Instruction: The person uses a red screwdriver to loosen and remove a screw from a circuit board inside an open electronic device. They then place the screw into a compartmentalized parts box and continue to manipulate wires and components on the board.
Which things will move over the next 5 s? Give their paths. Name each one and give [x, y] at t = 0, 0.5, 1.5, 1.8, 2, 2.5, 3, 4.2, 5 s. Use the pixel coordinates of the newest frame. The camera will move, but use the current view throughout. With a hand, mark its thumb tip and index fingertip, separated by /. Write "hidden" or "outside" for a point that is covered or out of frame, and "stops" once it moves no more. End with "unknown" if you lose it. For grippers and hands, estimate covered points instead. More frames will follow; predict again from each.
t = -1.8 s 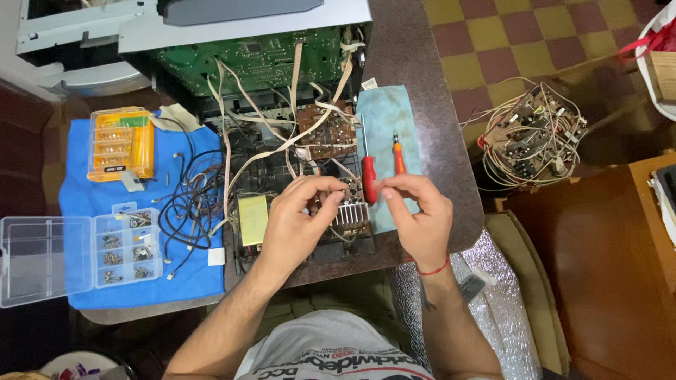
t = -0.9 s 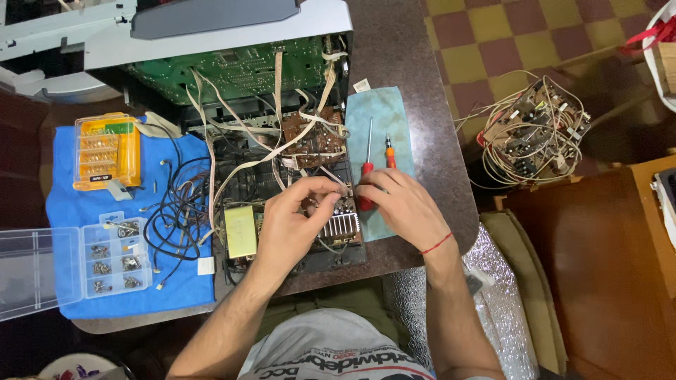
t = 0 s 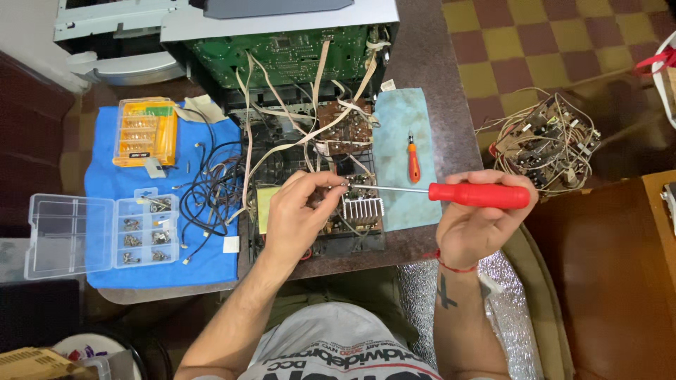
red-handled screwdriver: [445, 192] [430, 198] [401, 178] [405, 147] [407, 127] [398, 58] [399, 95] [407, 82] [377, 73]
small metal screw: [348, 186] [339, 195] [328, 174] [319, 149] [310, 140] [301, 135] [314, 140] hidden hidden
left hand: [342, 189]/[340, 182] [335, 195]/[334, 188] [321, 177]/[320, 170] [314, 163]/[309, 146] [306, 150]/[306, 136] [322, 139]/[313, 117] [314, 149]/[309, 129] [338, 165]/[324, 115] [333, 161]/[328, 117]
right hand: [503, 215]/[511, 181] [486, 218]/[497, 183] [415, 192]/[440, 156] [425, 160]/[451, 124] [426, 134]/[454, 98] [417, 39]/[449, 3] [427, 81]/[437, 59] [432, 77]/[472, 53] [390, 77]/[429, 52]

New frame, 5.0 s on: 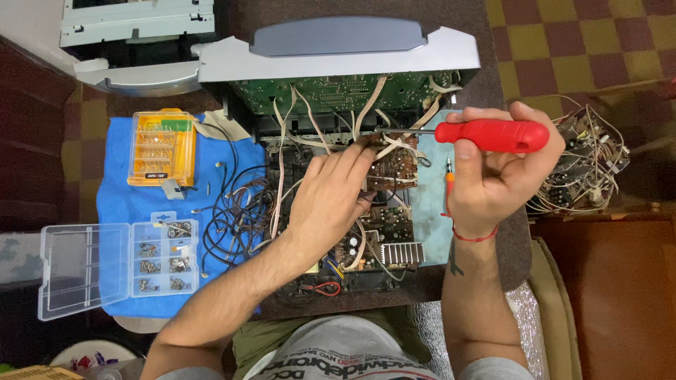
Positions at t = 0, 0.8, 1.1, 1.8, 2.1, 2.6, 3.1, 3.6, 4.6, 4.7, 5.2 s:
red-handled screwdriver: [451, 132] [471, 138] [467, 133] [498, 143] [498, 155] [476, 167] [478, 180] [474, 196] [469, 133] [458, 124] [436, 98]
small metal screw: hidden hidden hidden hidden [384, 151] [366, 173] [361, 182] [367, 186] hidden hidden hidden
left hand: [370, 198]/[370, 153] [369, 204]/[370, 157] [368, 198]/[371, 156] [394, 235]/[377, 148] [375, 181]/[374, 143] [365, 181]/[365, 170] [358, 186]/[363, 179] [366, 195]/[368, 184] [367, 167]/[367, 148] [366, 171]/[368, 153] [367, 196]/[365, 153]
right hand: [467, 137]/[518, 114] [490, 141]/[546, 120] [490, 131]/[538, 109] [524, 147]/[582, 123] [534, 160]/[585, 131] [512, 171]/[554, 135] [515, 188]/[564, 147] [503, 199]/[617, 161] [470, 132]/[619, 60] [456, 125]/[585, 41] [424, 102]/[517, 18]

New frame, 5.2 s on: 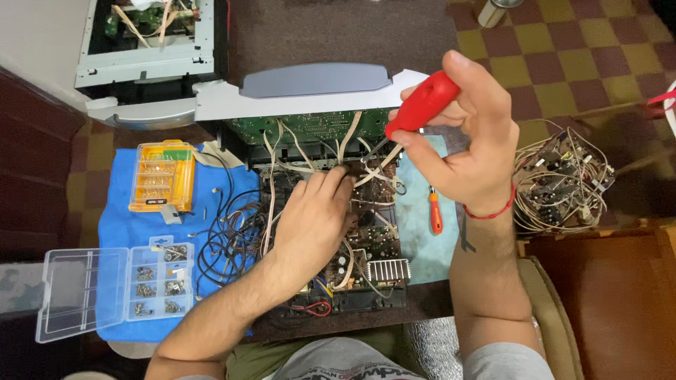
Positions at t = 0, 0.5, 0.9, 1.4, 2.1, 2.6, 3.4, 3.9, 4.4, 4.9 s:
red-handled screwdriver: [399, 126] [388, 126] [394, 125] [398, 127] [399, 119] [384, 121] [374, 138] stops
left hand: [354, 215]/[350, 175] [348, 202]/[353, 170] [354, 211]/[352, 166] [356, 213]/[353, 165] [355, 219]/[353, 161] [354, 212]/[350, 174] [356, 218]/[351, 170] [355, 215]/[352, 169] [345, 198]/[350, 167] [347, 199]/[351, 166]
right hand: [393, 130]/[455, 62] [385, 129]/[431, 71] [392, 133]/[445, 71] [394, 132]/[453, 68] [397, 125]/[460, 58] [386, 131]/[436, 76] [369, 154]/[404, 108] [366, 147]/[402, 105] stops

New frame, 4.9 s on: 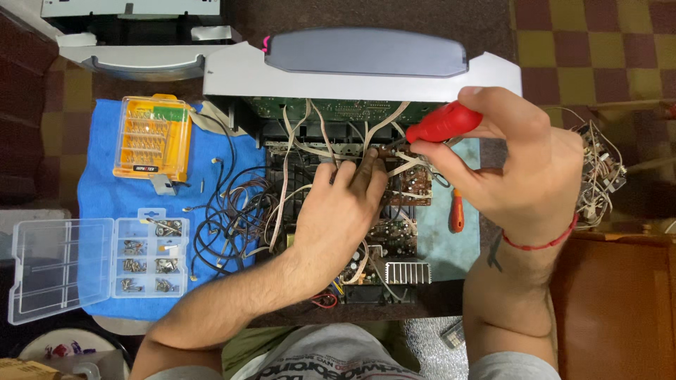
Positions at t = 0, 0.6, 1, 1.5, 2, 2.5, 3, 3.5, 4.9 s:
left hand: [371, 194]/[380, 158] [376, 200]/[379, 162] [380, 220]/[380, 159] [380, 209]/[380, 161] [378, 211]/[380, 160] [377, 208]/[380, 160] [381, 205]/[380, 159] [379, 209]/[382, 160] [376, 210]/[381, 163]
right hand: [413, 143]/[475, 99] [424, 130]/[467, 97] [420, 126]/[457, 100] [421, 129]/[431, 120] [449, 123]/[438, 109] [408, 132]/[431, 119] [402, 133]/[437, 107] [416, 128]/[444, 93] [423, 116]/[461, 106]

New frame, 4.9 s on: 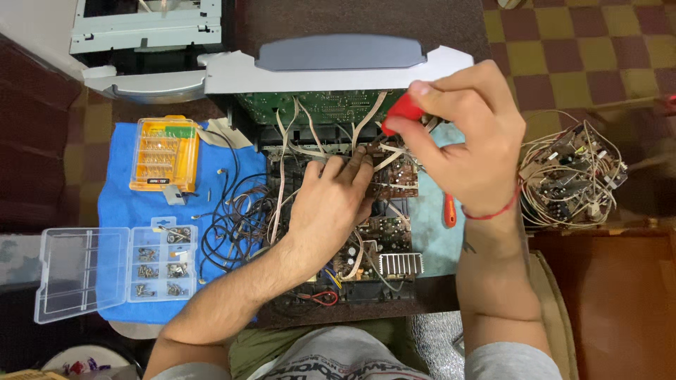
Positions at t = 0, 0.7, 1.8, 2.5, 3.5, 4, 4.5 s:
red-handled screwdriver: [394, 122] [383, 125] [383, 129] [394, 116] [390, 130] [381, 135] [391, 126]
right hand: [392, 107]/[416, 92] [398, 117]/[389, 98] [381, 133]/[386, 101] [415, 96]/[411, 76] [379, 120]/[401, 107] [395, 126]/[383, 118] [370, 126]/[398, 120]

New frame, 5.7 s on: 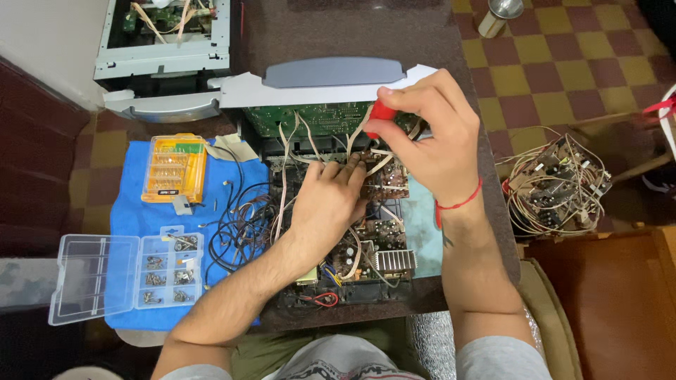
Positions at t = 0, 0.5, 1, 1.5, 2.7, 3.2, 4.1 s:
right hand: [365, 114]/[384, 98] [363, 116]/[382, 105] [389, 115]/[385, 105] [395, 109]/[392, 99] [383, 115]/[387, 105] [383, 111]/[396, 101] [389, 110]/[388, 90]

